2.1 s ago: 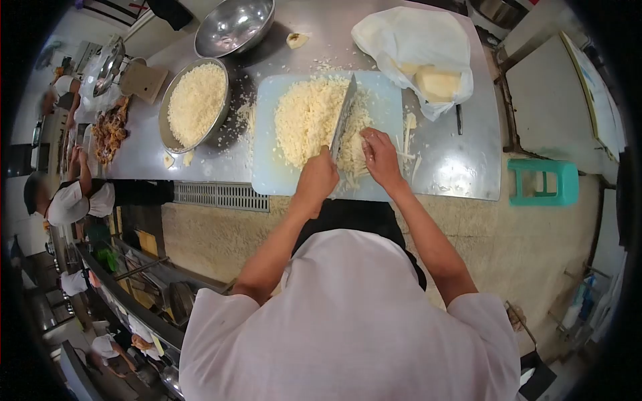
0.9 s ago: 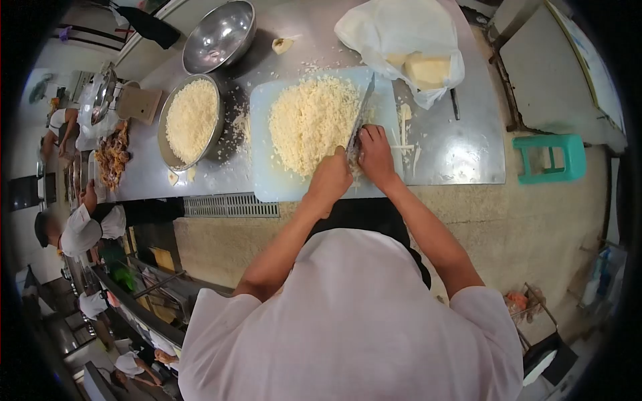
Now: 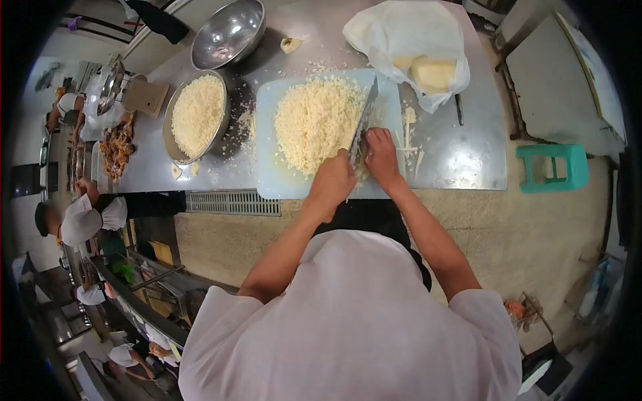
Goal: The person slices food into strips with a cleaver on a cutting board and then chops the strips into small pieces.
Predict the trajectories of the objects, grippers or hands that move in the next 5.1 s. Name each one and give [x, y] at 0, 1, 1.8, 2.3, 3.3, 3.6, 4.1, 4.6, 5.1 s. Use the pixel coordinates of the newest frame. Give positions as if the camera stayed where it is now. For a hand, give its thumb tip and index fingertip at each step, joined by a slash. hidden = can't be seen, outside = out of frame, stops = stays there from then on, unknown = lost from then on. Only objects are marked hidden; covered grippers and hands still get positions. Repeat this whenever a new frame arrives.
large steel knife: [364, 116] [350, 124] [366, 117] [362, 117] [364, 119] [371, 120] [370, 119] [355, 122] [363, 125]
left hand: [348, 166]/[343, 164] [333, 177]/[329, 169] [354, 170]/[349, 166] [358, 170]/[353, 166] [346, 172]/[343, 163] [354, 171]/[350, 163] [359, 172]/[355, 167] [338, 177]/[334, 167] [347, 177]/[341, 171]
right hand: [373, 146]/[368, 135] [372, 153]/[372, 144] [373, 156]/[368, 144] [374, 156]/[369, 144] [374, 160]/[371, 152] [375, 162]/[369, 150] [376, 161]/[371, 151] [369, 165]/[372, 150] [376, 163]/[371, 155]

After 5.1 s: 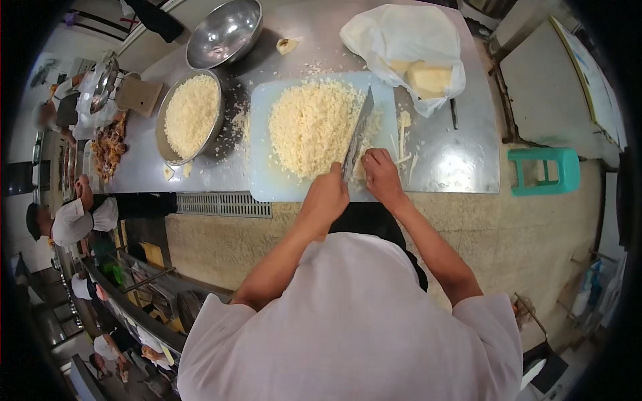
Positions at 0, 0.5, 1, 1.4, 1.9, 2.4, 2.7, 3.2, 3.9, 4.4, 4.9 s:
large steel knife: [359, 128] [366, 121] [365, 130] [374, 131] [379, 130] [376, 131] [368, 131] [347, 127] [354, 132] [370, 132] [376, 134]
bunch of pale yellow food strips: [360, 168] [365, 170] [364, 173] [367, 176] [371, 177] [372, 176] [366, 171] [366, 171] [360, 172] [364, 173] [370, 174]
left hand: [342, 180]/[337, 174] [353, 174]/[348, 169] [344, 181]/[338, 175] [350, 178]/[346, 171] [358, 177]/[354, 173] [355, 180]/[350, 174] [344, 178]/[340, 172] [328, 176]/[326, 172] [333, 179]/[331, 175] [350, 179]/[346, 176] [353, 182]/[352, 178]
right hand: [371, 167]/[366, 158] [372, 168]/[367, 158] [376, 172]/[372, 162] [378, 173]/[372, 162] [379, 174]/[374, 163] [381, 175]/[378, 165] [390, 177]/[386, 168] [376, 165]/[376, 150] [366, 165]/[364, 163] [370, 165]/[368, 163] [375, 169]/[373, 165]

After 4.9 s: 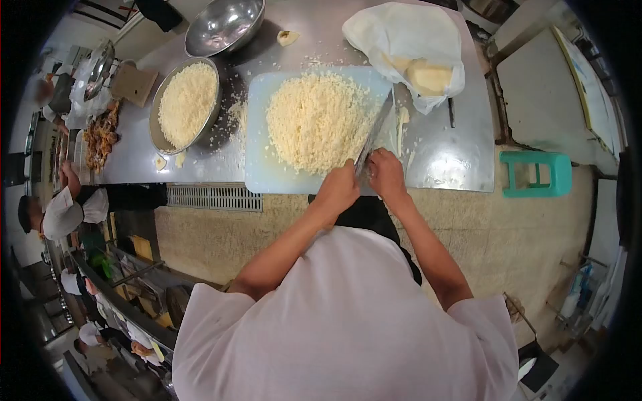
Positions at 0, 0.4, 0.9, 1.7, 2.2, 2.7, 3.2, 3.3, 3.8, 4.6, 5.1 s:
large steel knife: [376, 128] [366, 123] [379, 130] [373, 131] [380, 133] [381, 133] [377, 129] [377, 132] [383, 134] [351, 144] [308, 146]
left hand: [352, 175]/[351, 172] [339, 168]/[337, 164] [352, 175]/[351, 170] [343, 173]/[340, 169] [350, 178]/[349, 174] [352, 172]/[348, 167] [349, 170]/[346, 166] [348, 175]/[347, 172] [358, 172]/[354, 169] [324, 181]/[323, 176] [268, 167]/[263, 167]
right hand: [373, 163]/[371, 160] [374, 170]/[369, 163] [377, 167]/[374, 163] [383, 175]/[375, 165] [381, 172]/[376, 167] [388, 177]/[383, 170] [384, 174]/[377, 168] [385, 175]/[377, 167] [385, 175]/[379, 168] [408, 158]/[406, 153] [406, 149]/[405, 144]

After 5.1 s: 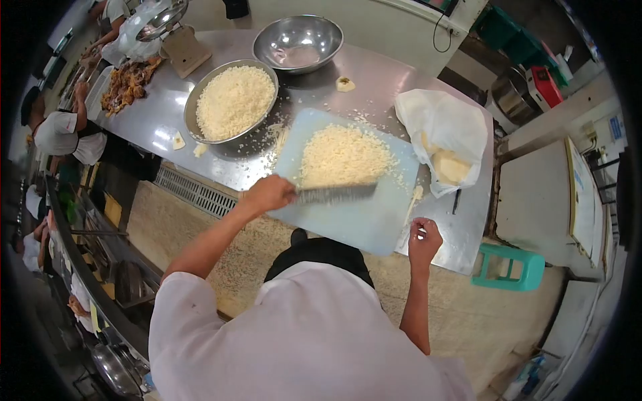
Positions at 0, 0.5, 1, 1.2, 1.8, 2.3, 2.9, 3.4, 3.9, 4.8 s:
large steel knife: [336, 192] [339, 142] [319, 108] [348, 133] [318, 145] [351, 160] [319, 150] [313, 118] [305, 147] [355, 156]
pile of diced pale yellow food: [344, 160] [347, 163] [331, 161] [330, 169] [339, 169] [341, 173] [339, 176] [334, 174] [338, 185] [351, 180]
left hand: [293, 197]/[288, 195] [301, 173]/[294, 173] [291, 125]/[284, 127] [310, 146]/[305, 146] [302, 184]/[299, 187] [322, 199]/[316, 201] [297, 182]/[289, 182] [283, 146]/[280, 146] [280, 177]/[275, 180] [332, 192]/[326, 193]
right hand: [416, 223]/[417, 219] [399, 198]/[402, 191] [363, 146]/[372, 135] [357, 156]/[356, 146] [357, 150]/[349, 141] [398, 175]/[392, 174] [377, 197]/[380, 204] [377, 199]/[377, 202] [386, 164]/[384, 153] [386, 171]/[387, 176]

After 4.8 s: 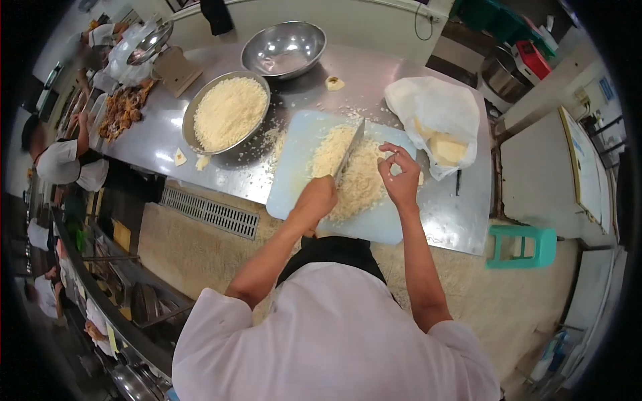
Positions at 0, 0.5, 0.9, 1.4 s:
large steel knife: [351, 148] [372, 188] [354, 175] [328, 150]
left hand: [334, 186]/[327, 188] [333, 216]/[325, 215] [311, 193]/[305, 194] [298, 176]/[292, 177]
right hand: [382, 158]/[384, 163] [425, 174]/[430, 158] [425, 175]/[431, 158] [405, 168]/[409, 152]

